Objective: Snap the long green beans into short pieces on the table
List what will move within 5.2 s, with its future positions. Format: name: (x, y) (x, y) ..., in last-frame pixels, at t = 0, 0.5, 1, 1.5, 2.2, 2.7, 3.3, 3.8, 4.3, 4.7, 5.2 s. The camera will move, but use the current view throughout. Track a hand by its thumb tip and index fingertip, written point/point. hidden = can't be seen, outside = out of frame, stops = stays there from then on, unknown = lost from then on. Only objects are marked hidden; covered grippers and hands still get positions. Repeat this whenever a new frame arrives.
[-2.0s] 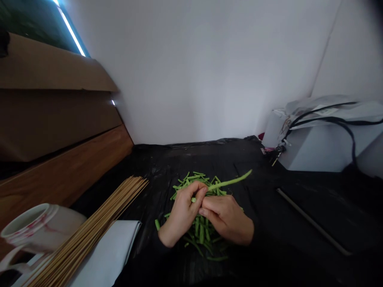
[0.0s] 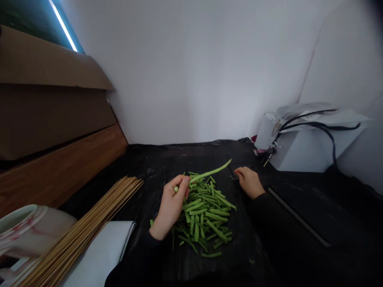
partly snapped green bean: (211, 173) (210, 173) (212, 174) (217, 181) (222, 181) (220, 182) (222, 181) (220, 183) (209, 176) (204, 187) (206, 193)
handful of short green bean pieces: (176, 189) (176, 189) (177, 189) (184, 194) (186, 195) (178, 189) (168, 177) (181, 191) (196, 207) (189, 199) (184, 193)
left hand: (190, 177)/(190, 191) (189, 177)/(189, 192) (190, 178)/(190, 193) (197, 184)/(199, 197) (202, 191)/(199, 196) (194, 182)/(196, 181) (161, 169)/(165, 173) (200, 188)/(197, 185) (211, 205)/(215, 207) (202, 195)/(206, 196) (197, 189)/(200, 189)
right hand: (238, 173)/(233, 173) (232, 179)/(231, 181) (235, 175)/(233, 178) (215, 182)/(209, 182) (212, 185)/(210, 185) (213, 185)/(212, 183) (216, 182)/(214, 179) (214, 187)/(212, 182) (211, 185)/(206, 183) (207, 193)/(202, 192) (212, 200)/(200, 185)

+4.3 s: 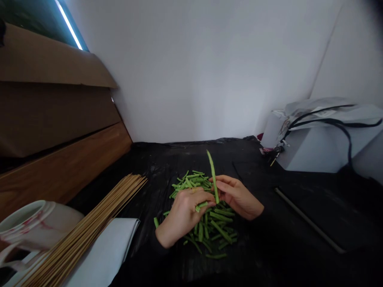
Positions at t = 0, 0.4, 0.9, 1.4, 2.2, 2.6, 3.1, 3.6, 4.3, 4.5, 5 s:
partly snapped green bean: (214, 175) (208, 186) (211, 192) (217, 177) (207, 169) (218, 179) (220, 184) (218, 184) (210, 185) (209, 186) (207, 194)
handful of short green bean pieces: (200, 206) (193, 198) (188, 191) (193, 195) (190, 192) (196, 198) (197, 200) (188, 191) (169, 178) (172, 184) (185, 197)
left hand: (215, 204)/(220, 207) (206, 194)/(211, 196) (201, 188)/(204, 189) (210, 194)/(205, 196) (207, 190)/(202, 196) (212, 201)/(206, 204) (215, 204)/(210, 204) (205, 187)/(203, 189) (167, 165)/(170, 170) (181, 171)/(182, 171) (199, 186)/(198, 189)
right hand: (216, 184)/(210, 182) (212, 192)/(206, 191) (217, 200)/(204, 184) (211, 191)/(211, 189) (236, 170)/(234, 170) (218, 186)/(214, 184) (214, 189)/(213, 190) (217, 186)/(220, 186) (212, 188)/(211, 187) (211, 190)/(211, 189) (207, 202)/(206, 203)

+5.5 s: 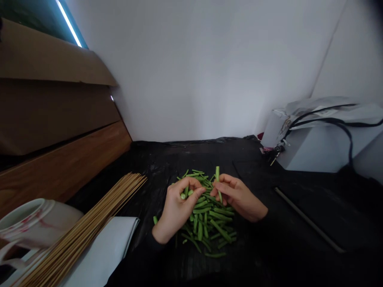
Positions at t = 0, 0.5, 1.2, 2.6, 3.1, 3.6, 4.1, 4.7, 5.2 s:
partly snapped green bean: (218, 182) (231, 190) (242, 178) (226, 192) (213, 193) (212, 195) (208, 194) (208, 187) (206, 193)
handful of short green bean pieces: (186, 194) (191, 196) (194, 196) (190, 195) (191, 195) (179, 187) (189, 195) (189, 189) (186, 188)
left hand: (203, 188)/(200, 193) (210, 193)/(206, 196) (214, 199)/(210, 191) (212, 198)/(206, 179) (208, 192)/(208, 191) (200, 187)/(198, 195) (206, 199)/(204, 201) (204, 188)/(202, 191) (202, 185)/(201, 185)
right hand: (216, 183)/(216, 187) (210, 200)/(209, 202) (239, 178)/(238, 181) (206, 198)/(203, 192) (208, 196)/(205, 195) (212, 198)/(209, 197) (211, 194)/(208, 192) (213, 189)/(211, 187) (207, 194)/(208, 195)

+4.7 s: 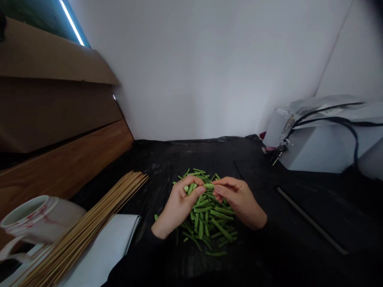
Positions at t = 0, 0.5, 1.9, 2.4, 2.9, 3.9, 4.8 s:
handful of short green bean pieces: (190, 188) (187, 187) (190, 196) (193, 199) (184, 192) (187, 191) (188, 196)
left hand: (206, 188)/(204, 190) (203, 184)/(203, 185) (210, 192)/(209, 191) (212, 194)/(213, 193) (206, 187)/(204, 187) (209, 189)/(205, 188) (209, 189)/(209, 188)
right hand: (214, 189)/(212, 186) (208, 194)/(209, 194) (214, 187)/(214, 191) (213, 187)/(213, 191) (214, 186)/(215, 191) (217, 196)/(215, 204) (220, 194)/(218, 201)

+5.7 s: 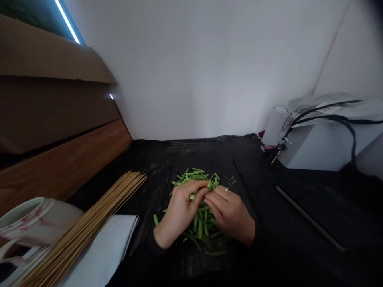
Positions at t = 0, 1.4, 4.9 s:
handful of short green bean pieces: (193, 196) (188, 190) hidden
left hand: (206, 190)/(211, 185) (206, 188)/(210, 183) outside
right hand: (208, 199)/(206, 205) (211, 191)/(208, 193) (206, 200)/(205, 205)

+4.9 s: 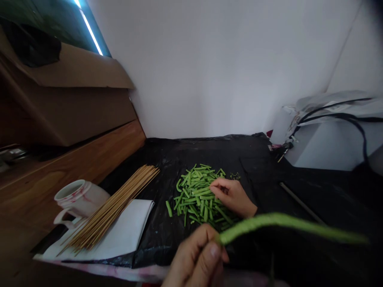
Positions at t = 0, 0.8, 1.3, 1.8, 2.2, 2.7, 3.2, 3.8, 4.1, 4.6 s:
whole long green bean: (287, 222) (217, 194) (243, 176) (238, 167) (234, 155) (245, 149) (260, 146) (256, 156) (258, 156) (254, 153)
left hand: (215, 243)/(222, 267) (202, 158)/(214, 164) (230, 204)/(239, 205) (245, 226)/(251, 231) (242, 158)/(244, 164) (235, 177)/(237, 183) (210, 160)/(217, 171) (217, 180)/(213, 175) (214, 176)/(217, 177) (230, 188)/(228, 193)
right hand: (212, 188)/(211, 192) (219, 180)/(215, 189) (251, 152)/(245, 151) (256, 150)/(252, 147) (250, 156)/(233, 164) (248, 160)/(240, 164) (253, 154)/(248, 153) (243, 158)/(239, 161) (243, 159)/(239, 159) (237, 166)/(236, 167)

